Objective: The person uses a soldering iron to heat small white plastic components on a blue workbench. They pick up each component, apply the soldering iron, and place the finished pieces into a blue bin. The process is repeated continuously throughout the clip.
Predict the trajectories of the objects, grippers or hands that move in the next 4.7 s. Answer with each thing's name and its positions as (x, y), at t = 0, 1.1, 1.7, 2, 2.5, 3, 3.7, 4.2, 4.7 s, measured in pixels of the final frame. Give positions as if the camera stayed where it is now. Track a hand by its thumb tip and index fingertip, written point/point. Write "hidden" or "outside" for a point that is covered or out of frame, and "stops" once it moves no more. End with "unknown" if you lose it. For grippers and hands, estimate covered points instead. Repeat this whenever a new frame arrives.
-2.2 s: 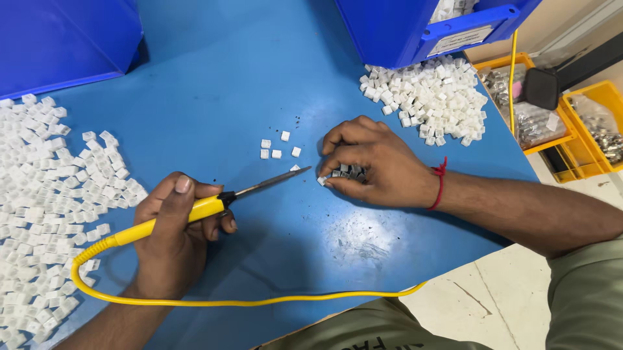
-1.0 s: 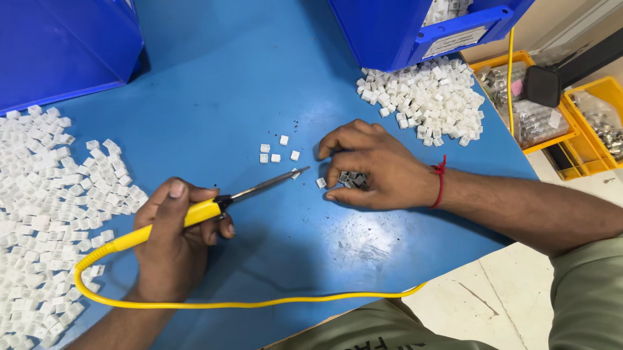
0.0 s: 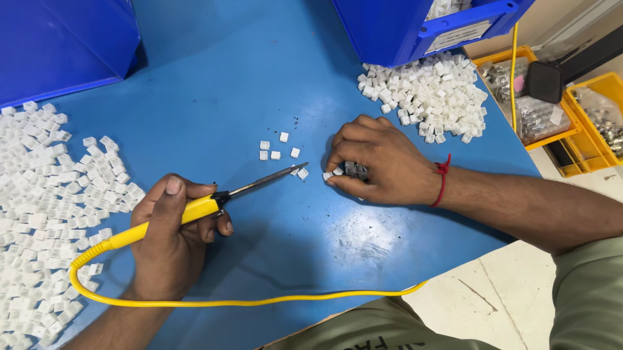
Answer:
yellow soldering iron: (200, 207) (228, 217) (219, 213) (210, 207) (213, 208) (202, 204) (224, 218) (218, 214) (206, 209)
small white plastic component: (327, 176) (327, 178) (325, 177) (325, 179) (322, 180) (322, 179) (324, 177) (324, 177) (307, 170)
left hand: (171, 183)/(207, 197) (215, 198)/(238, 207) (199, 192)/(229, 201) (185, 188)/(218, 198) (190, 191)/(221, 200) (170, 186)/(206, 192) (206, 197)/(233, 208) (194, 192)/(226, 204) (173, 189)/(211, 198)
right hand: (331, 186)/(334, 174) (335, 187)/(334, 179) (330, 188)/(332, 176) (333, 186)/(326, 177) (333, 184)/(330, 177) (328, 189)/(325, 179) (333, 188)/(334, 179) (333, 186)/(333, 178) (352, 181)/(344, 160)

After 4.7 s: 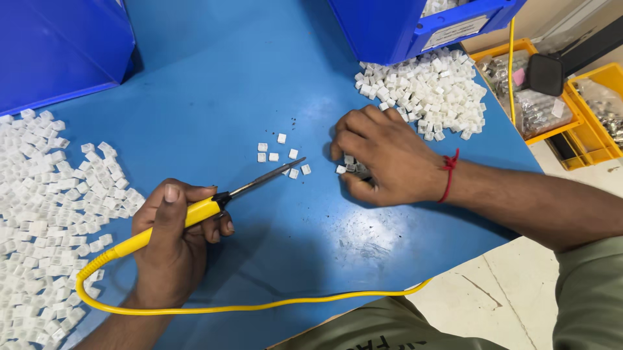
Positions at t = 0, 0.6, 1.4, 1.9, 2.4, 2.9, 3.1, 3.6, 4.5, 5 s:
yellow soldering iron: (202, 210) (207, 212) (223, 221) (199, 208) (202, 207) (217, 216) (220, 218) (218, 216) (201, 206) (208, 207)
small white plastic component: (341, 169) (323, 182) (325, 180) (322, 179) (321, 179) (322, 178) (322, 178) (319, 178) hidden hidden
left hand: (168, 191)/(207, 200) (175, 192)/(213, 202) (203, 201)/(233, 210) (160, 189)/(204, 197) (167, 185)/(209, 198) (190, 194)/(228, 206) (200, 197)/(230, 205) (200, 194)/(231, 209) (168, 186)/(210, 198) (177, 186)/(215, 197)
right hand: (349, 179)/(340, 158) (335, 190)/(328, 179) (334, 190)/(337, 180) (332, 190)/(328, 172) (331, 194)/(322, 175) (332, 187)/(331, 177) (331, 187)/(332, 178) (328, 187)/(326, 178) (341, 176)/(325, 166) (332, 181)/(329, 172)

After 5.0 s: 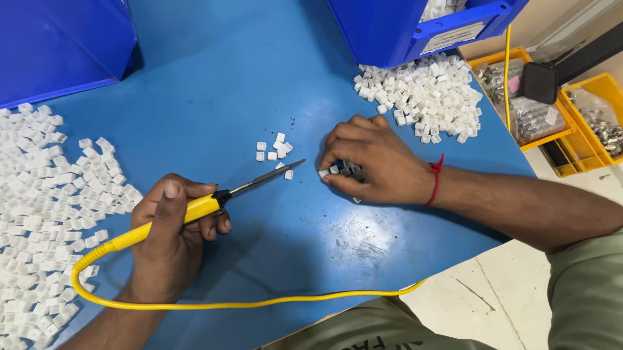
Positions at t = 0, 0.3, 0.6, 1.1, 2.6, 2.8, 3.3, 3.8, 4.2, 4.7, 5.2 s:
yellow soldering iron: (201, 207) (208, 214) (219, 220) (221, 220) (216, 215) (220, 217) (216, 213) (201, 205) (208, 210) (222, 214) (210, 210)
small white plastic component: (323, 173) (320, 175) (322, 176) (322, 176) (320, 174) (319, 174) (319, 173) (308, 171) stops
small white plastic component: hidden hidden hidden hidden hidden hidden hidden (333, 163) (318, 175) stops
left hand: (170, 186)/(209, 197) (174, 192)/(212, 203) (197, 201)/(224, 211) (200, 202)/(226, 210) (194, 197)/(226, 205) (201, 196)/(230, 205) (191, 194)/(225, 202) (167, 186)/(207, 193) (183, 191)/(219, 200) (208, 196)/(233, 204) (186, 190)/(221, 198)
right hand: (328, 184)/(325, 174) (327, 187)/(326, 177) (331, 185)/(330, 177) (330, 185)/(331, 177) (330, 182)/(333, 177) (330, 181)/(333, 178) (330, 181)/(324, 170) (341, 175)/(337, 156) (327, 184)/(325, 176) (331, 182)/(329, 175) (328, 183)/(331, 173)

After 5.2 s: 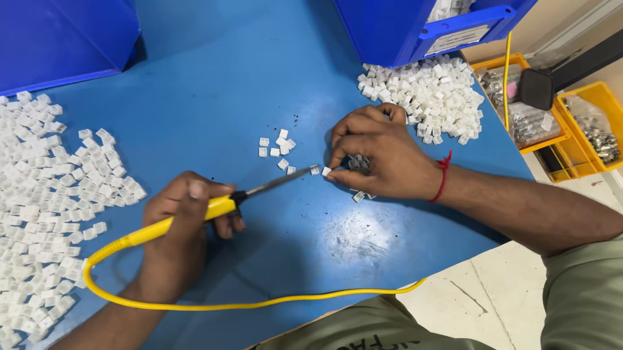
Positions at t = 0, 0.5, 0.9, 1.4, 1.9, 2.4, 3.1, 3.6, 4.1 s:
yellow soldering iron: (219, 206) (214, 200) (226, 209) (234, 213) (223, 206) (206, 194) (214, 192) stops
small white plastic component: (326, 172) (327, 172) (329, 172) (329, 172) (329, 170) (314, 162) stops
left hand: (196, 185)/(229, 195) (190, 180)/(222, 192) (208, 190)/(234, 198) (221, 195)/(243, 204) (203, 185)/(232, 195) (174, 177)/(212, 183) stops
right hand: (335, 182)/(339, 172) (333, 189)/(335, 172) (338, 183)/(337, 175) (339, 181)/(338, 175) (336, 180)/(337, 173) (339, 190)/(327, 158) outside outside outside

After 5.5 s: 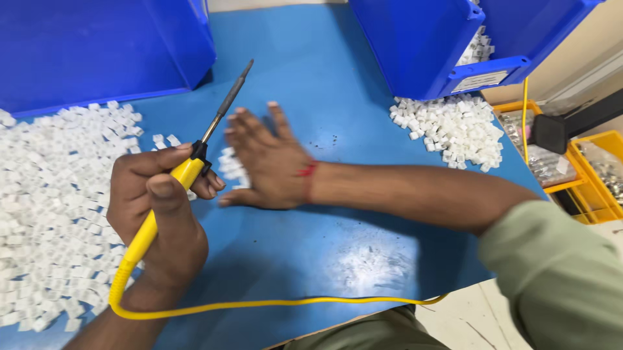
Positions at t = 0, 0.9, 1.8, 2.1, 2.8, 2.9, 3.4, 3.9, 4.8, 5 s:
yellow soldering iron: (187, 172) (238, 184) (227, 188) (239, 182) (230, 188) (232, 187) (229, 188) (236, 201) (244, 209) (244, 209)
small white plastic component: hidden hidden hidden hidden (319, 212) (319, 212) (321, 197) (329, 180) stops
bunch of white plastic components: hidden (416, 193) (434, 178) (416, 186) (344, 205) (345, 204) (358, 173) stops
left hand: (162, 188)/(180, 162) (221, 184)/(230, 174) (203, 182)/(230, 170) (218, 182)/(230, 175) (204, 174)/(233, 178) (205, 173)/(236, 177) (203, 173)/(233, 178) (214, 175)/(244, 194) (224, 182)/(252, 203) (224, 181)/(252, 201)
right hand: (228, 204)/(233, 130) (375, 157)/(390, 105) (434, 210)/(426, 157) (398, 205)/(387, 172) (329, 214)/(324, 202) (332, 215)/(323, 201) (326, 205)/(323, 194) (333, 189)/(338, 180) (339, 188)/(337, 178) (339, 188)/(336, 179)

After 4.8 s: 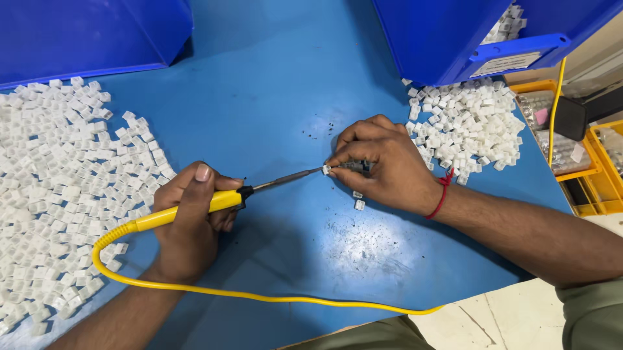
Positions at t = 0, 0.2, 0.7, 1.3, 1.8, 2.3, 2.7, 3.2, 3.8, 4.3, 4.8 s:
yellow soldering iron: (225, 199) (225, 200) (213, 190) (213, 191) (222, 196) (221, 194) (202, 182) (203, 182) (226, 194) (231, 196) (209, 179)
small white plastic component: (326, 169) (327, 170) (327, 169) (325, 170) (326, 169) (325, 168) (267, 124) stops
small white plastic component: hidden hidden hidden hidden hidden hidden (341, 165) (330, 166) (330, 168) stops
left hand: (201, 170)/(236, 192) (201, 168)/(236, 190) (187, 162)/(222, 179) (188, 163)/(223, 182) (199, 167)/(234, 187) (200, 166)/(231, 186) (172, 153)/(208, 173) (173, 154)/(211, 171) (208, 166)/(240, 186) (215, 169)/(244, 189) (178, 153)/(222, 169)
right hand: (335, 177)/(333, 167) (335, 178)/(333, 168) (331, 177)/(331, 162) (333, 177)/(328, 168) (334, 177)/(332, 167) (334, 176)/(333, 165) (334, 176)/(332, 143) (335, 176)/(323, 163) (338, 175)/(337, 166) (338, 174)/(336, 165) (333, 173)/(330, 164)

